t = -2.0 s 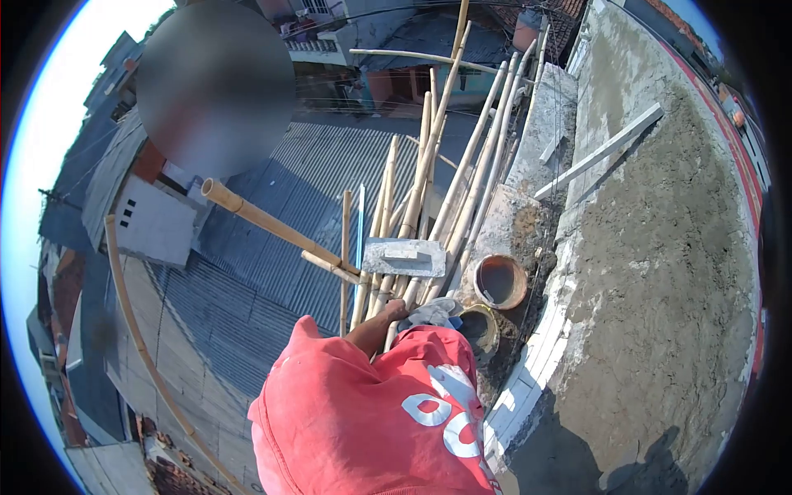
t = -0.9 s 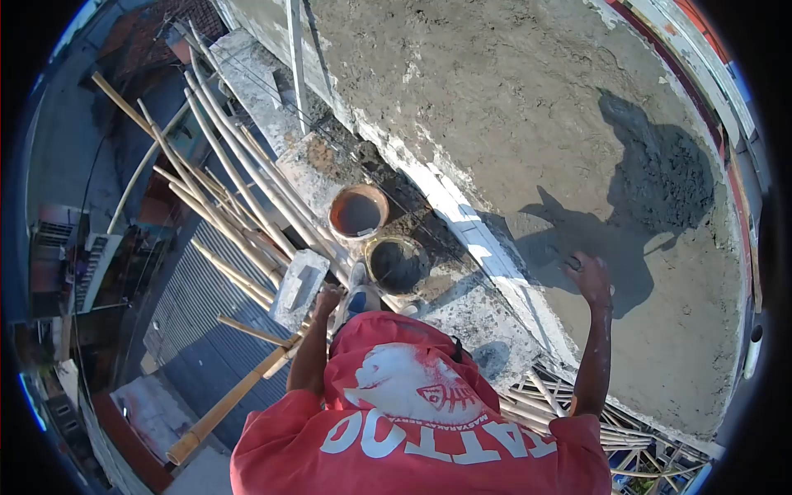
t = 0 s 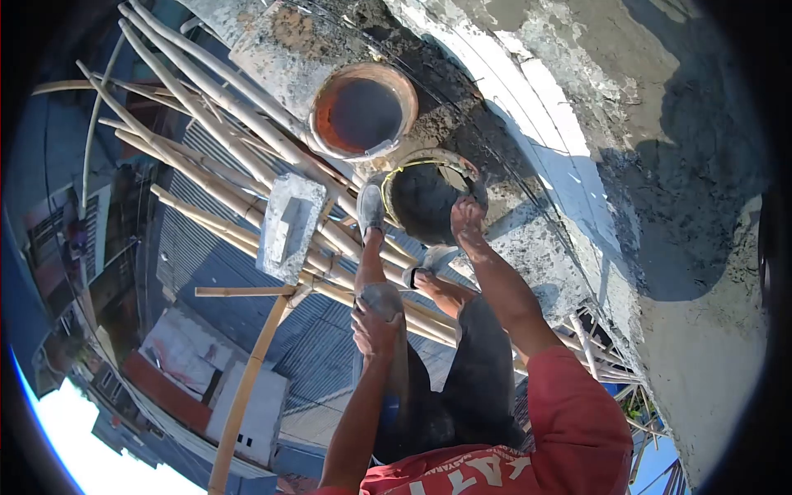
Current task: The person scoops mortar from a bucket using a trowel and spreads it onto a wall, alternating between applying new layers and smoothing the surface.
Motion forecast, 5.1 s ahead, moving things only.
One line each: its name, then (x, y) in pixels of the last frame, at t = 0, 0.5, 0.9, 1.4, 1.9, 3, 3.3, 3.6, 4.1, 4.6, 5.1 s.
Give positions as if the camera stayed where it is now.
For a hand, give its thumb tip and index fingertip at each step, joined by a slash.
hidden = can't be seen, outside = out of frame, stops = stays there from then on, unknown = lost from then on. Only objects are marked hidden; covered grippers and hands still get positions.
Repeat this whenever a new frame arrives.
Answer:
pointed mortar trowel with wooden handle: (458, 184) (465, 190) (433, 206) (461, 215) (345, 189) (434, 201) (460, 210) (438, 295) (651, 174) (432, 195) (461, 213)
left hand: (402, 317)/(356, 302) (396, 314)/(357, 301) (395, 315)/(357, 302) (397, 309)/(357, 294) (398, 310)/(354, 293) (389, 319)/(353, 305) (393, 314)/(352, 298) (393, 311)/(354, 289) (390, 323)/(352, 305) (381, 309)/(346, 299) (384, 301)/(346, 287)
right hand: (459, 209)/(464, 201) (465, 224)/(469, 219) (448, 237)/(455, 230) (476, 248)/(483, 242) (435, 227)/(443, 202) (448, 230)/(456, 224) (483, 251)/(491, 240) (541, 369)/(553, 309) (661, 258)/(662, 252) (428, 216)/(432, 212) (481, 255)/(491, 244)

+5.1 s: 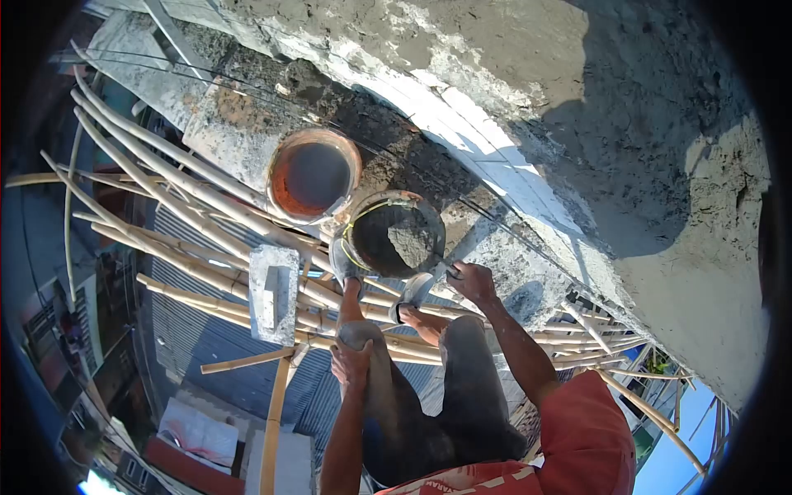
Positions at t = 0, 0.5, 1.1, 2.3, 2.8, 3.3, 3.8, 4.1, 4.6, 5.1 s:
pointed mortar trowel with wooden handle: (420, 247) (266, 98) (447, 239) (377, 446) hidden (413, 236) (407, 237) (397, 243) (405, 247) (420, 455)
left hand: (371, 343)/(335, 338) (356, 351)/(335, 341) (390, 374)/(346, 355) (368, 355)/(336, 340) (307, 370)/(305, 366) (383, 366)/(338, 352) (385, 363)/(347, 356) (385, 364)/(345, 356) (377, 358)/(338, 350) (367, 352)/(335, 333)
right hand: (447, 280)/(454, 267) (631, 266)/(603, 229) (474, 275)/(478, 257) (514, 464)/(512, 413) unknown

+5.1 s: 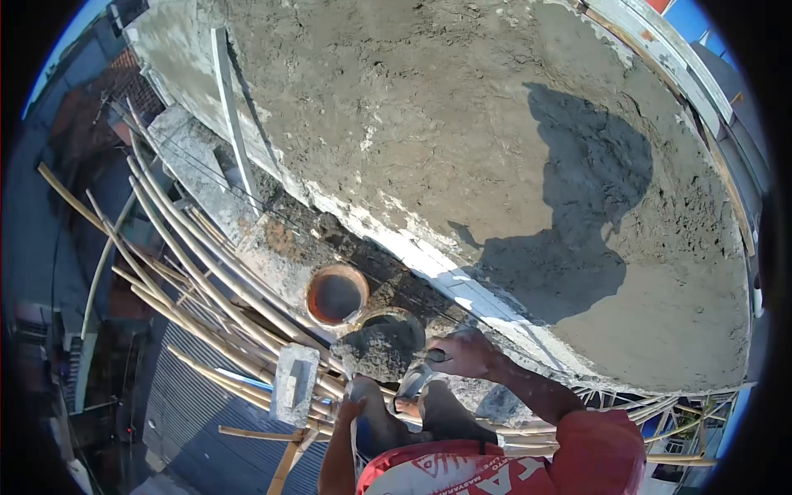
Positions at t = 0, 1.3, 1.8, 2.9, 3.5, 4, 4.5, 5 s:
pointed mortar trowel with wooden handle: (386, 351) (398, 324) (391, 325) (412, 338) (397, 369) (387, 367) (567, 187) (386, 387)
black mortar bucket with yellow cord handle: (394, 332) (386, 336) (391, 339) (388, 344) (385, 357) (367, 357) (362, 380) (386, 376)
left hand: (369, 398)/(347, 391) (370, 355)/(357, 353) (367, 354)/(359, 349) (370, 374)/(365, 364) (360, 412)/(359, 393) (351, 418)/(344, 398) (351, 437)/(342, 420) (367, 434)/(358, 415)
right hand: (431, 368)/(435, 353) (401, 340)/(402, 336) (396, 340)/(397, 335) (429, 354)/(430, 347) (438, 380)/(443, 367) (462, 373)/(457, 348) (596, 242)/(594, 240) (414, 392)/(411, 383)

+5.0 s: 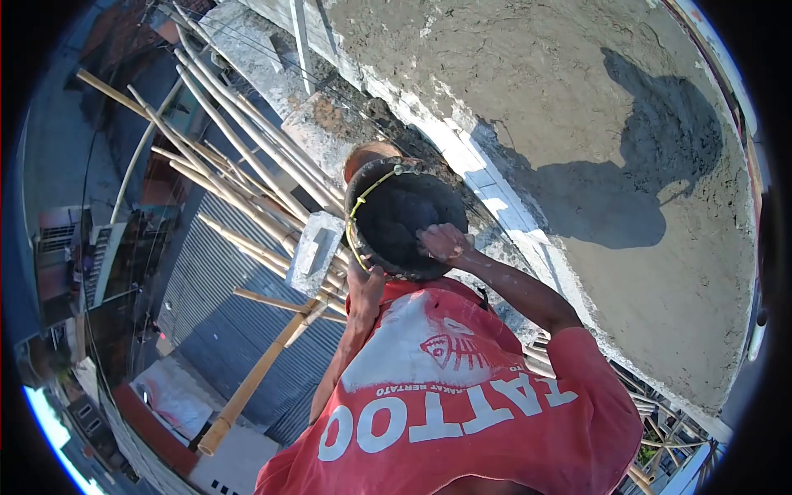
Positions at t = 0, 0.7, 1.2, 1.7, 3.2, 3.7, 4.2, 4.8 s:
pointed mortar trowel with wooden handle: (403, 238) (503, 68) (432, 202) (411, 239) (431, 208) (412, 238) (388, 142) (482, 149)
right hand: (428, 249)/(427, 240) (534, 96)/(539, 99) (469, 222)/(467, 205) (448, 249)/(455, 238) (463, 220)/(460, 206) (449, 251)/(455, 240) (467, 148)/(465, 140) (522, 185)/(529, 171)

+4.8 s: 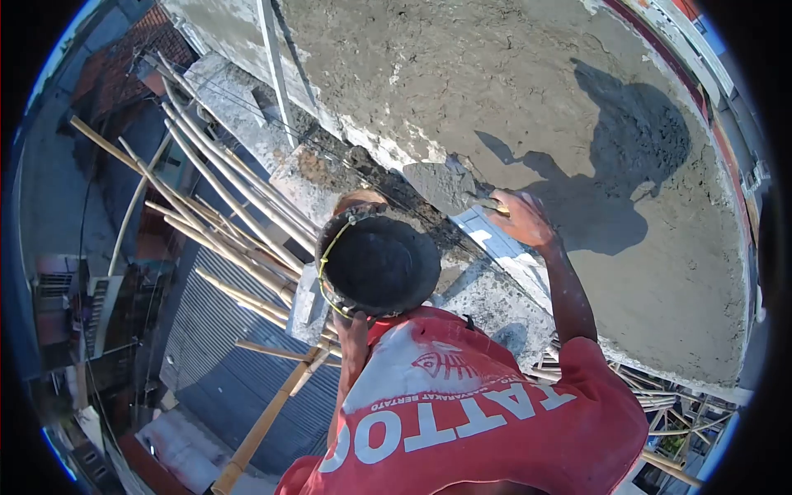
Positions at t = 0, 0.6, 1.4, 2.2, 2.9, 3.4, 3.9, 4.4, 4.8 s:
pointed mortar trowel with wooden handle: (450, 188) (397, 280) outside (393, 286) (472, 18) (502, 176) (400, 291) (490, 124) (631, 130)
black mortar bucket with yellow cord handle: (379, 262) (380, 264) (380, 268) (388, 273) (390, 276) (390, 275) (390, 279) (401, 281) (402, 283)
left hand: (363, 315)/(354, 295) (365, 316)/(358, 302) (363, 319)/(350, 298) (372, 327)/(362, 309) (371, 324)/(358, 306) (372, 326)/(364, 306) (377, 331)/(368, 316) (380, 331)/(368, 308) (381, 332)/(370, 309)
right hand: (491, 215)/(497, 201) (431, 282)/(433, 268) outside/(489, 15) (412, 294)/(412, 283) (528, 62)/(533, 84) (544, 214)/(549, 205) (433, 286)/(435, 277) (562, 161)/(559, 168) (648, 176)/(641, 188)

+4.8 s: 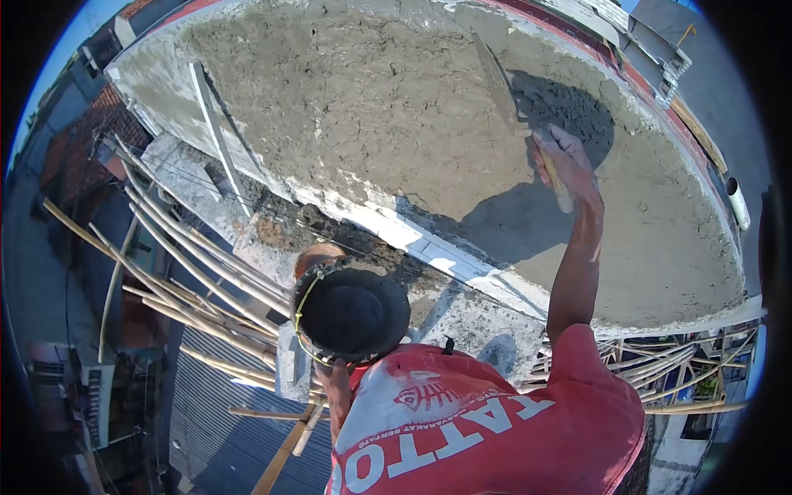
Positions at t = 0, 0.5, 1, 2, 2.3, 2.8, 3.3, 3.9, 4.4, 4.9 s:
pointed mortar trowel with wooden handle: (505, 99) (359, 327) (374, 255) (363, 326) (375, 223) (374, 264) (355, 315) (440, 143) (369, 307) (373, 310)
right hand: (537, 133)/(537, 148) (379, 333)/(376, 324) (431, 248)/(433, 245) (396, 322)/(395, 309) (415, 222)/(426, 229) (418, 267)/(414, 251) (392, 314)/(395, 306) (467, 167)/(471, 171) (382, 321)/(381, 315) (409, 319)/(404, 306)

